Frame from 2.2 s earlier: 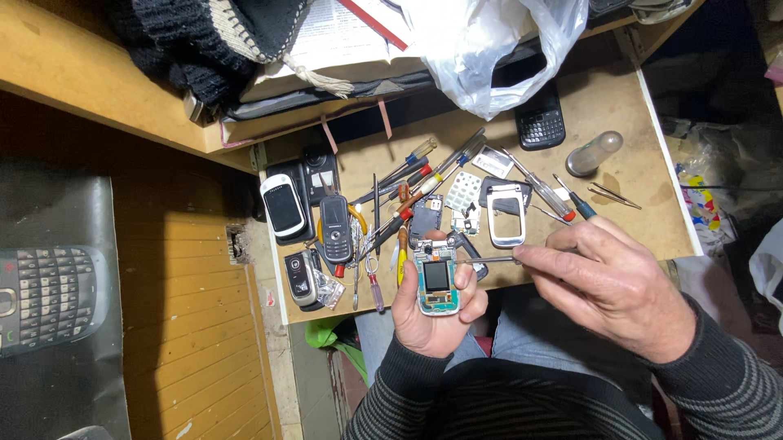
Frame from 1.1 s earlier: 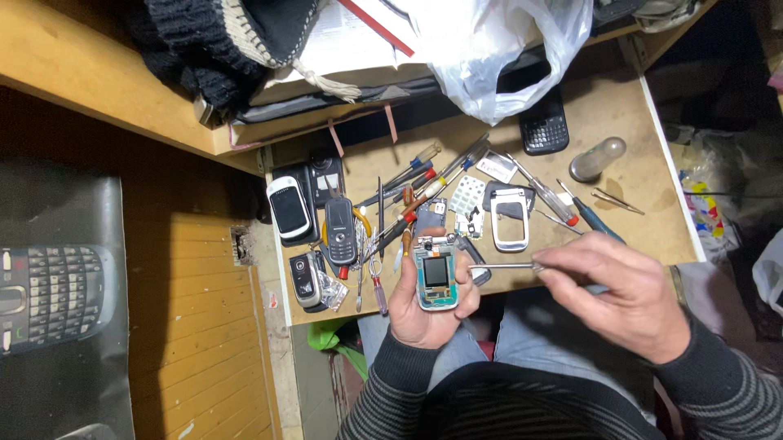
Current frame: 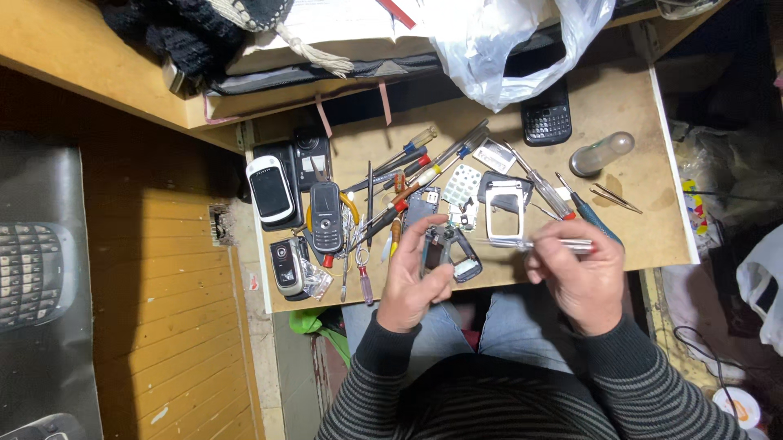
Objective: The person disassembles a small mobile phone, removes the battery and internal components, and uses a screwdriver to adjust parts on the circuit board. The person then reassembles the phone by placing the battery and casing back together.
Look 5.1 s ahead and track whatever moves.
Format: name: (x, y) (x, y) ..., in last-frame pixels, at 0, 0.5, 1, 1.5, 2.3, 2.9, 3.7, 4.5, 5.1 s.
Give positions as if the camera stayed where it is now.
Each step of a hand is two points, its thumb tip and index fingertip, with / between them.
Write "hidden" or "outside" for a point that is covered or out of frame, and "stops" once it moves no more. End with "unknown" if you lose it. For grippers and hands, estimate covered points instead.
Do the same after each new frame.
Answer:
opened silver flip phone body with screen: (433, 252) (388, 244) (372, 244) (361, 240) (447, 270) (457, 261) stops
clear screwdriver with red cap: (544, 244) (480, 275) (476, 269) (438, 225) (499, 281) (502, 272) (513, 286) (510, 285) (502, 295)
dark phone housing piece: (464, 257) (464, 257) (453, 255) (416, 215) (421, 220) stops
green circuit board frame: hidden hidden hidden hidden (440, 278) (450, 267) (451, 266) stops
left hand: (453, 268)/(439, 215) (403, 261)/(396, 214) (384, 256)/(376, 213) (374, 256)/(365, 207) (464, 283)/(461, 240) (452, 266)/(454, 254) (451, 264)/(452, 256) (464, 272)/(455, 253) (465, 273)/(456, 252)
right hand: (533, 241)/(535, 234) (460, 283)/(472, 251) (461, 281)/(480, 247) (418, 239)/(448, 220) (471, 269)/(461, 253) (484, 263)/(477, 247) (489, 283)/(481, 277) (487, 287)/(482, 282) (480, 296)/(474, 287)

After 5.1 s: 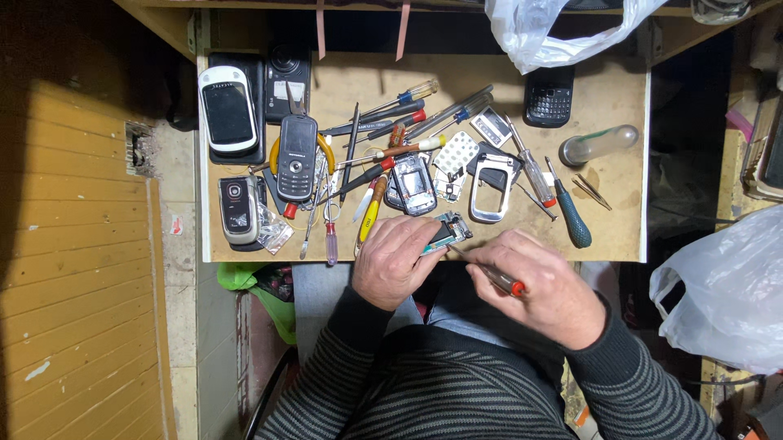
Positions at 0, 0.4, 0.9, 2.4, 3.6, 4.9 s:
clear screwdriver with red cap: (493, 274) (471, 274) (473, 271) (513, 254) (490, 271) (512, 263)
right hand: (469, 271)/(465, 262) (475, 296)/(463, 275) (475, 294)/(462, 274) (490, 252)/(482, 246) (477, 269)/(468, 255) (494, 263)/(484, 254)

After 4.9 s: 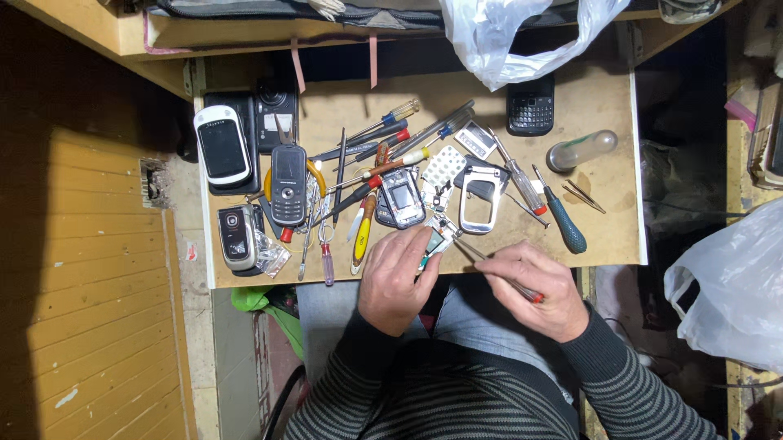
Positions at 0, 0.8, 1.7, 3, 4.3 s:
opened silver flip phone body with screen: (436, 240) (436, 240) (433, 241) (428, 243) (476, 240)
clear screwdriver with red cap: (502, 271) (506, 267) (505, 269) (448, 261) (506, 251)
green circuit board frame: (427, 253) (428, 253) (424, 253) (372, 234) (434, 250)
left hand: (441, 252)/(433, 229) (437, 252)/(436, 228) (429, 257)/(422, 215) (388, 238)/(348, 195) (447, 260)/(425, 222)
right hand: (484, 273)/(473, 265) (486, 264)/(476, 258) (486, 267)/(475, 263) (411, 275)/(453, 217) (480, 271)/(489, 204)

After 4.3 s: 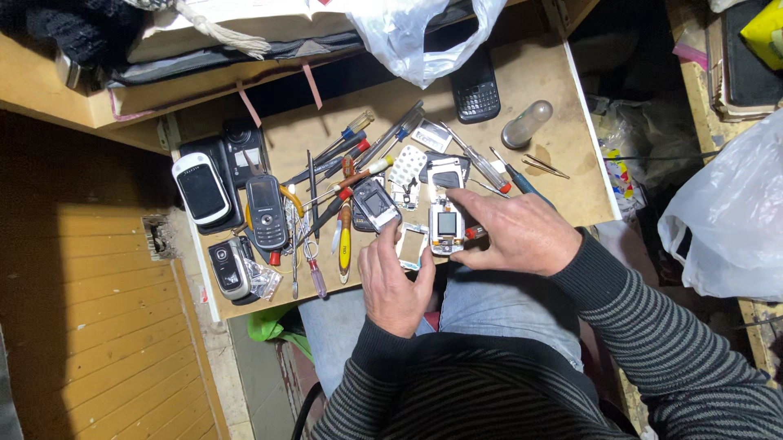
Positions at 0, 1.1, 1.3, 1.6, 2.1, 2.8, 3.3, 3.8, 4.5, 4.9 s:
opened silver flip phone body with screen: (447, 227) (452, 227) (449, 235) (437, 248) (442, 252) (444, 257) stops
clear screwdriver with red cap: (476, 232) (483, 235) (486, 246) (488, 252) (482, 262) (472, 279) (488, 278) (489, 283) (503, 287) (503, 290)
green circuit board frame: (411, 246) (418, 232) (414, 226) stops
left hand: (426, 252)/(395, 221) (425, 256)/(415, 238) (427, 252)/(422, 231) (426, 250)/(434, 233) (431, 255)/(438, 235) (435, 256)/(442, 236) (437, 260)/(441, 242) (440, 263)/(442, 245) (430, 260)/(439, 242) (428, 256)/(441, 240)
right hand: (455, 256)/(453, 192) (461, 257)/(456, 190) (462, 268)/(454, 199) (447, 269)/(438, 210) (446, 239)/(446, 231) (448, 244)/(447, 232) (456, 248)/(452, 239) (455, 246)/(449, 241) (464, 264)/(447, 249) (466, 268)/(447, 253)

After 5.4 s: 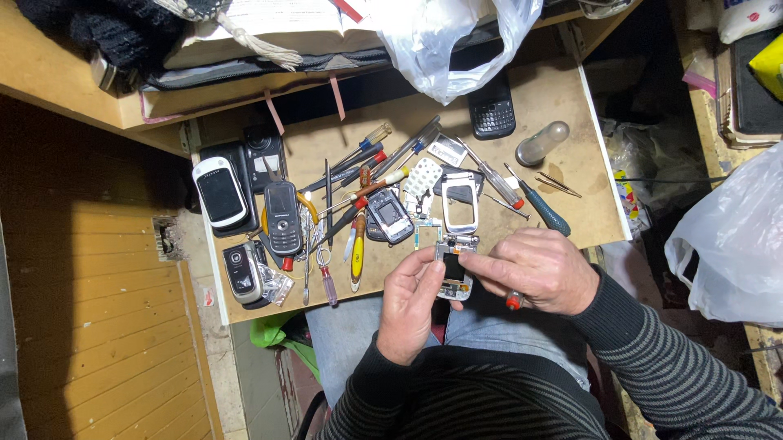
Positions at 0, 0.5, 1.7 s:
clear screwdriver with red cap: (514, 299) (517, 260) (507, 254)
right hand: (478, 274)/(461, 261) (464, 254)/(463, 229) (457, 259)/(466, 232)

